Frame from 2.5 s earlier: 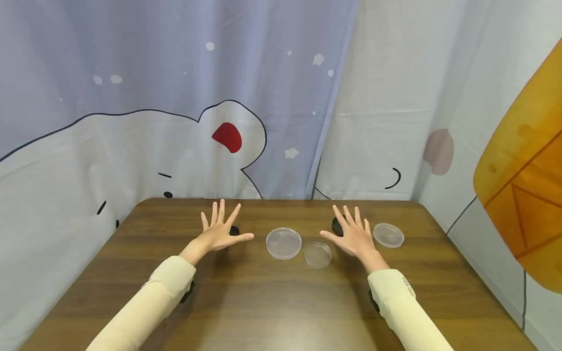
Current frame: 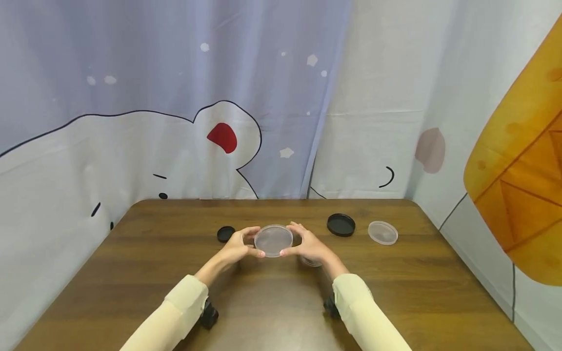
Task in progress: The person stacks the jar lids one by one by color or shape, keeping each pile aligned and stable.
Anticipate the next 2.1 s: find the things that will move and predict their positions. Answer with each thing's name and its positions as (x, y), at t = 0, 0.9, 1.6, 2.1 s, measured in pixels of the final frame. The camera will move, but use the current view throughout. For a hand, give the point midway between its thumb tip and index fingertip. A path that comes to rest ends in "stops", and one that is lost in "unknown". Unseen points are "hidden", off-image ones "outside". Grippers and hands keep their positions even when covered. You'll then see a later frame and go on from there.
large translucent plastic lid: (273, 241) (264, 259) stops
left hand: (260, 240) (253, 258) (254, 263) (255, 210)
right hand: (280, 238) (272, 258) (272, 262) (291, 222)

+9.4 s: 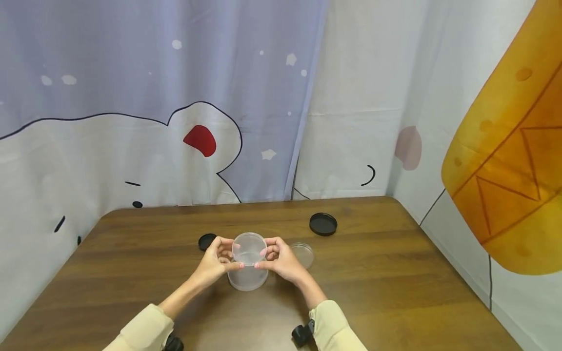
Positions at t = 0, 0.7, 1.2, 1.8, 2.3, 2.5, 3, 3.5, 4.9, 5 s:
medium translucent plastic lid: (249, 250) (244, 263) (247, 266) stops
left hand: (237, 251) (232, 264) (234, 268) (236, 271) (234, 269) (232, 265) (224, 260) (269, 241) (295, 251) (294, 252)
right hand: (257, 251) (253, 265) (256, 266) (257, 267) (258, 266) (258, 263) (268, 249) (297, 233) (309, 254) (308, 254)

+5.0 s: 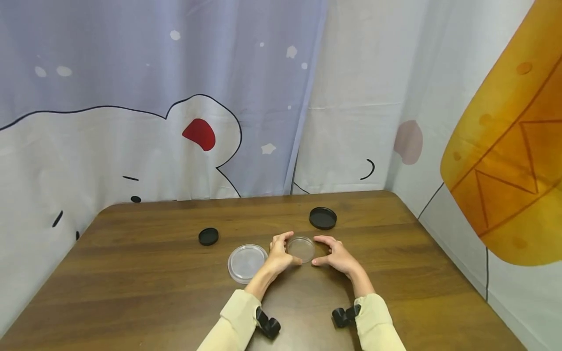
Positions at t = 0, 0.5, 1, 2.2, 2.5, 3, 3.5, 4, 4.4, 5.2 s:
small clear plastic lid: (300, 250) (301, 250) (300, 245) (242, 243) (244, 250) (247, 257) stops
left hand: (294, 247) (293, 250) (292, 243) (235, 242) (237, 249) (240, 257) (240, 260) (240, 261) (240, 261) (240, 257)
right hand: (309, 249) (307, 250) (306, 244) (249, 242) (250, 249) (254, 256) (254, 258) (254, 258) (254, 258) (255, 254)

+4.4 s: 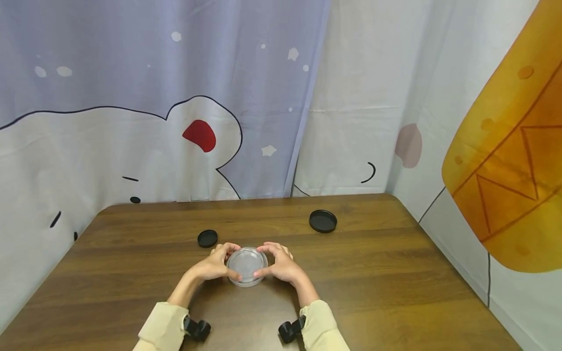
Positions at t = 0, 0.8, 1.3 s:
left hand: (239, 264) (239, 259) (260, 231)
right hand: (253, 261) (254, 256) (274, 237)

